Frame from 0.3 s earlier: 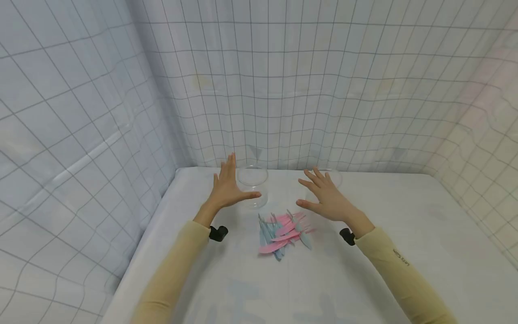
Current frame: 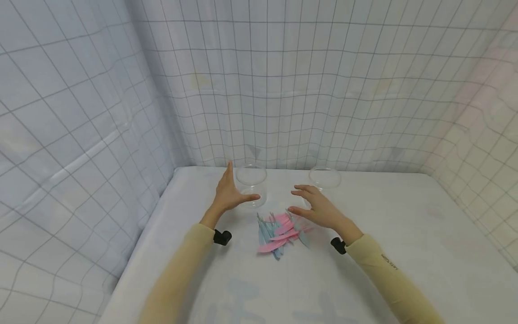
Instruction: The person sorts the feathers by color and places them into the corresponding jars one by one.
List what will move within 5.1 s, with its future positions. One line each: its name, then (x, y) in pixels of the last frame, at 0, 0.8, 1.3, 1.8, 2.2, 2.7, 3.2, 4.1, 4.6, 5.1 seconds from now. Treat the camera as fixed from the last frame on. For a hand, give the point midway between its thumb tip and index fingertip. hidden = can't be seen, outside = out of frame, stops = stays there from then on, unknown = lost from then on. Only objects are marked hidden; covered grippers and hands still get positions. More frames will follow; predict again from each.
light blue feather: (300, 232) (300, 232) (300, 232) (303, 235) (302, 234) (298, 235) (298, 230) (284, 198) (266, 171) (259, 176)
right hand: (283, 201) (283, 212) (283, 213) (283, 215) (282, 217) (280, 217) (281, 212) (272, 182) (261, 149) (253, 156)

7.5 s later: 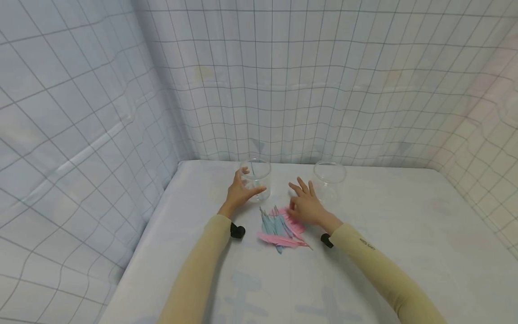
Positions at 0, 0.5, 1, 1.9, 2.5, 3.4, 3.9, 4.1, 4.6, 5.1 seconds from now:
light blue feather: (308, 229) (301, 214) (289, 192) (267, 159) (259, 178) stops
right hand: (282, 211) (279, 199) (273, 177) (264, 140) (264, 163) (265, 212) (266, 218) (266, 218) (268, 218) (269, 211)

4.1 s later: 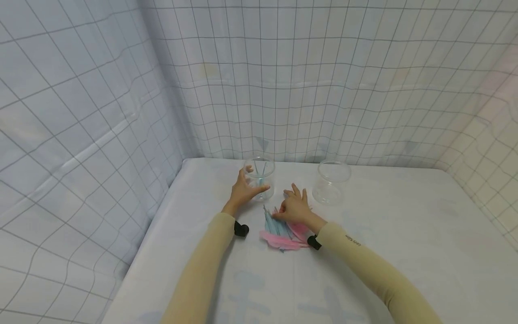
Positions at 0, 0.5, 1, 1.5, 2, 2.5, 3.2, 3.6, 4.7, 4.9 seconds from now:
light blue feather: (287, 227) (289, 228) (289, 224) (288, 211) (280, 175) (273, 159) (266, 171) (262, 178) stops
right hand: (269, 217) (271, 217) (272, 210) (274, 194) (270, 158) (266, 143) (260, 153) (265, 163) (268, 206) (269, 210)

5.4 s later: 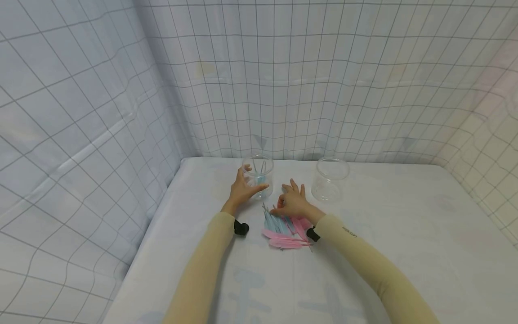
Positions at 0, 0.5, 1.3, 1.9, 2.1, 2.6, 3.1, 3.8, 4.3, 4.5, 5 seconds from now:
light blue feather: (281, 225) (282, 225) (285, 224) (284, 215) (283, 208) (280, 190) (272, 166) (265, 165) (260, 178) stops
right hand: (267, 212) (268, 212) (268, 208) (268, 196) (268, 190) (268, 170) (268, 144) (261, 146) (264, 166) (267, 179) (273, 202)

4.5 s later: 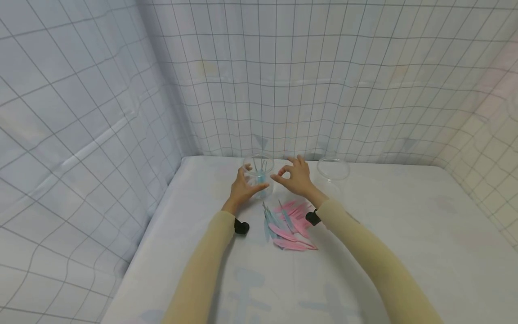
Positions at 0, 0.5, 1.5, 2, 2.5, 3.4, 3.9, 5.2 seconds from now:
light blue feather: (287, 219) (287, 219) (287, 219) (291, 218) (293, 212) (275, 163) (267, 157) (262, 178)
right hand: (268, 178) (274, 202) (276, 209) (274, 210) (273, 196) (266, 146) (260, 143) (261, 212)

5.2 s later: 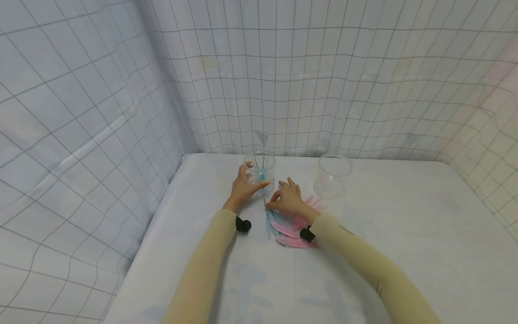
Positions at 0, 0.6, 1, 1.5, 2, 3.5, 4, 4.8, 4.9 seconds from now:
light blue feather: (278, 219) (279, 220) (281, 222) (280, 216) (281, 205) (263, 163) (261, 173) stops
right hand: (261, 206) (261, 208) (262, 210) (263, 202) (264, 188) (256, 144) (263, 168) (264, 209) (264, 210)

